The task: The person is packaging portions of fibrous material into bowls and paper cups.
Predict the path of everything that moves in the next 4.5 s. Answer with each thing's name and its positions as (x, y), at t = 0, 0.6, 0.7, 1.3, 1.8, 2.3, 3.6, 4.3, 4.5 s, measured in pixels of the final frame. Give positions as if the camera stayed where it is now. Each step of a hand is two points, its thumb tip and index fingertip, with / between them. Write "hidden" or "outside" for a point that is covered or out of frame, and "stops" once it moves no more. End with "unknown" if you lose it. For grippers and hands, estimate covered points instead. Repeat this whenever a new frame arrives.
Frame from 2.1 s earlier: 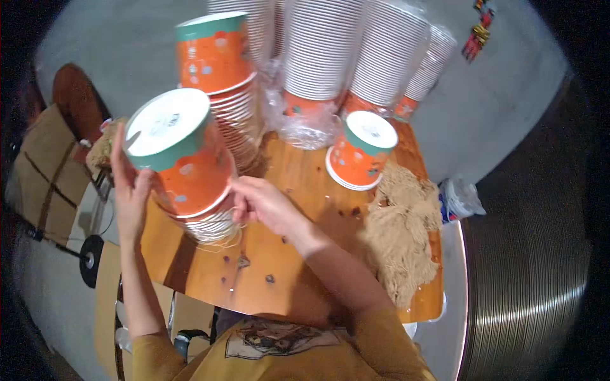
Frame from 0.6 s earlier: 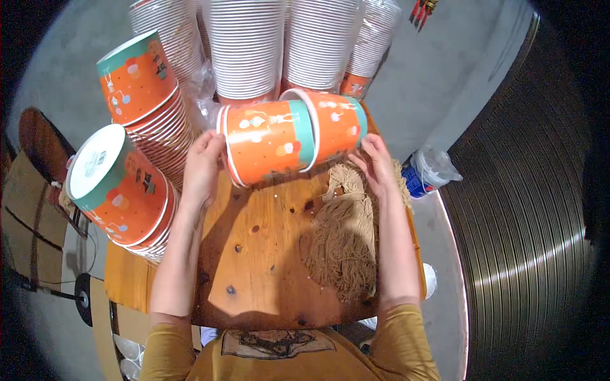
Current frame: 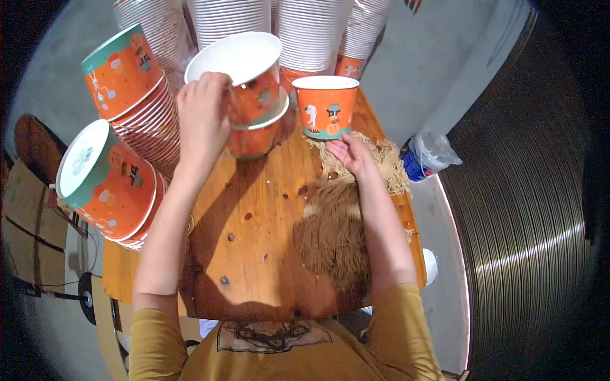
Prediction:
orange paper bowl with white interior: (240, 78) (265, 198) (265, 208) (254, 203) stops
orange paper bowl with white interior: (257, 131) (246, 123) stops
strand of beige twine: hidden hidden hidden (259, 300) (271, 282) (263, 263) (263, 273) stops
left hand: (220, 101)/(228, 85) (229, 275)/(238, 259) (240, 277)/(250, 262) (249, 294)/(268, 287) (260, 287)/(264, 282) (264, 274)/(266, 272) (269, 273)/(270, 269) (263, 279)/(258, 278) (263, 280)/(257, 277)
right hand: (344, 131)/(335, 134) (342, 222)/(337, 214) (339, 248)/(338, 240) (259, 328)/(260, 316) (284, 259)/(281, 260) (274, 261)/(268, 263) (271, 269)/(270, 263) (272, 273)/(275, 266) (267, 279)/(273, 269)

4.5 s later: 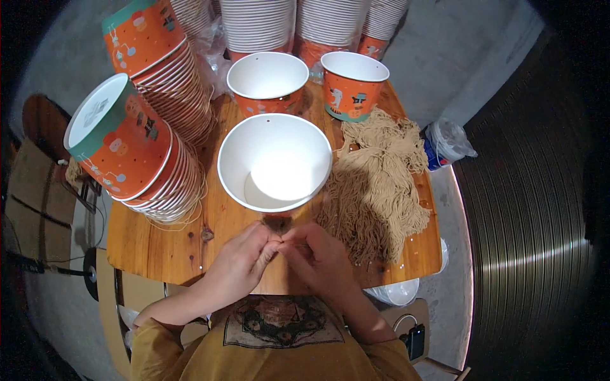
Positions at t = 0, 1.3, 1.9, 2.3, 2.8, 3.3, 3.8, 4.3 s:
orange paper bowl with white interior: (274, 165) (271, 160) (276, 159) (273, 159) (260, 169) (249, 183) (254, 181) (258, 178)
strand of beige twine: (281, 242) (281, 210) (287, 211) (299, 202) (301, 186) (302, 188) (308, 190) (318, 178)
left hand: (280, 246)/(272, 243) (275, 213)/(289, 191) (279, 206)/(296, 193) (296, 195)/(293, 194) (300, 190)/(297, 184) (298, 200)/(298, 199) (313, 196)/(315, 201) (314, 196)/(318, 200)
right hand: (284, 246)/(290, 236) (293, 206)/(293, 211) (298, 205)/(296, 206) (303, 205)/(302, 204) (306, 189)/(304, 192) (301, 192)/(299, 196) (315, 185)/(308, 185) (326, 185)/(326, 178)

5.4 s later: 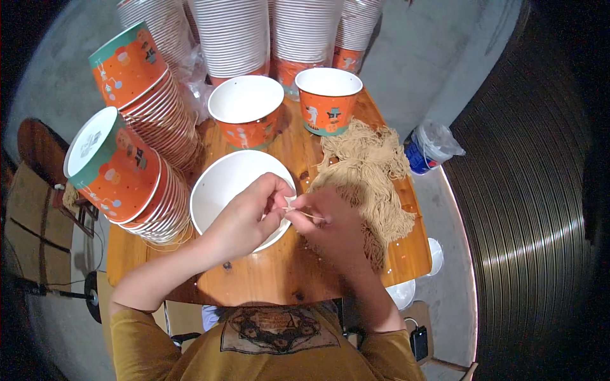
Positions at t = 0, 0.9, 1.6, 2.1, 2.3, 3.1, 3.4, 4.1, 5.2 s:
orange paper bowl with white interior: (242, 198) (241, 198) (243, 199) (243, 199) (244, 199) (245, 198) (245, 198) (246, 193) (268, 187)
strand of beige twine: (300, 211) (294, 217) (302, 210) (294, 211) (297, 216) (297, 218) (296, 218) (296, 224) (263, 206)
left hand: (282, 216)/(287, 198) (280, 212)/(278, 206) (289, 216)/(288, 194) (290, 214)/(288, 193) (293, 218)/(292, 199) (283, 212)/(282, 208) (284, 212)/(282, 209) (270, 245)/(267, 234) (259, 243)/(260, 232)
right hand: (295, 213)/(300, 204) (287, 217)/(297, 214) (299, 212)/(302, 211) (299, 215)/(302, 206) (298, 216)/(301, 210) (305, 224)/(310, 219) (295, 227)/(303, 220) (317, 223)/(321, 216) (274, 187)/(279, 184)

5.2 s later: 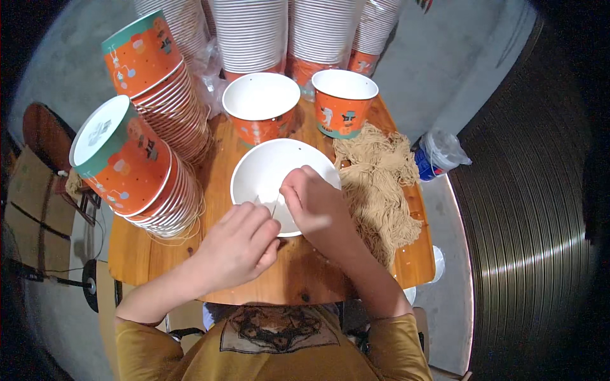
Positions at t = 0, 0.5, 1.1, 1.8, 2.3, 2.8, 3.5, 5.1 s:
orange paper bowl with white interior: (283, 188) (281, 181) (270, 183) (270, 183) (269, 181) (258, 188) (264, 191) (273, 193)
strand of beige twine: (275, 206) (315, 172) (323, 199) (315, 181) (317, 179) (297, 184) (288, 190) (306, 197)
left hand: (271, 244)/(272, 232) (226, 201)/(231, 191) (322, 222)/(315, 191) (322, 193)/(319, 177) (303, 209)/(296, 191) (267, 216)/(280, 187) (275, 223)/(290, 196) (308, 207)/(308, 194)
right hand: (288, 188)/(293, 185) (362, 160)/(354, 162) (351, 162)/(334, 155) (322, 203)/(316, 191) (332, 200)/(335, 199) (299, 210)/(304, 210) (301, 212)/(308, 212) (308, 198)/(313, 193)

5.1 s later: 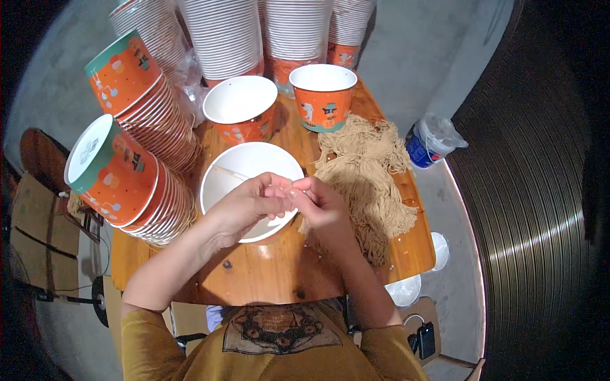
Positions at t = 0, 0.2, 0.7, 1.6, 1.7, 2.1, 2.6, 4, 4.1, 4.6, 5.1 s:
strand of beige twine: (288, 192) (298, 195) (298, 198) (303, 197) (301, 204) (296, 201) (291, 205) (293, 204) (293, 205) (294, 201) (297, 201)
left hand: (290, 202)/(291, 190) (290, 198)/(289, 196) (299, 205)/(302, 207) (299, 201)/(302, 206) (296, 204)/(301, 204) (292, 201)/(295, 194) (286, 205)/(288, 194) (284, 205)/(279, 200) (284, 205)/(280, 200) (288, 203)/(293, 187) (293, 199)/(293, 180)
right hand: (290, 194)/(294, 188) (315, 202)/(318, 195) (302, 203)/(309, 199) (304, 211)/(309, 203) (296, 213)/(303, 208) (295, 215)/(298, 211) (295, 217)/(295, 212) (294, 205)/(298, 201) (294, 206)/(298, 203) (297, 206)/(302, 207) (306, 204)/(309, 201)

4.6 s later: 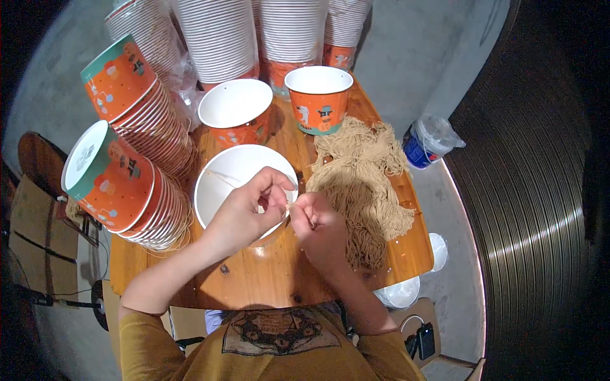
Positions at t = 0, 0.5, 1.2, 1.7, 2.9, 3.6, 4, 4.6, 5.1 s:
strand of beige twine: (290, 206) (292, 206) (288, 203) (292, 199) (292, 212) (291, 215) (287, 221) (287, 223) (280, 195)
left hand: (283, 208)/(288, 192) (288, 204)/(288, 185) (287, 206)/(283, 188) (289, 214)/(288, 191) (287, 213)/(284, 191) (284, 221)/(285, 196) (275, 219)/(277, 213) (277, 223)/(274, 217) (267, 249)/(265, 234)
right hand: (292, 210)/(298, 212) (301, 209)/(304, 206) (303, 218)/(295, 207) (295, 208)/(303, 207) (296, 210)/(299, 214) (300, 211)/(300, 211) (301, 223)/(301, 222) (292, 233)/(298, 219) (318, 223)/(316, 211)

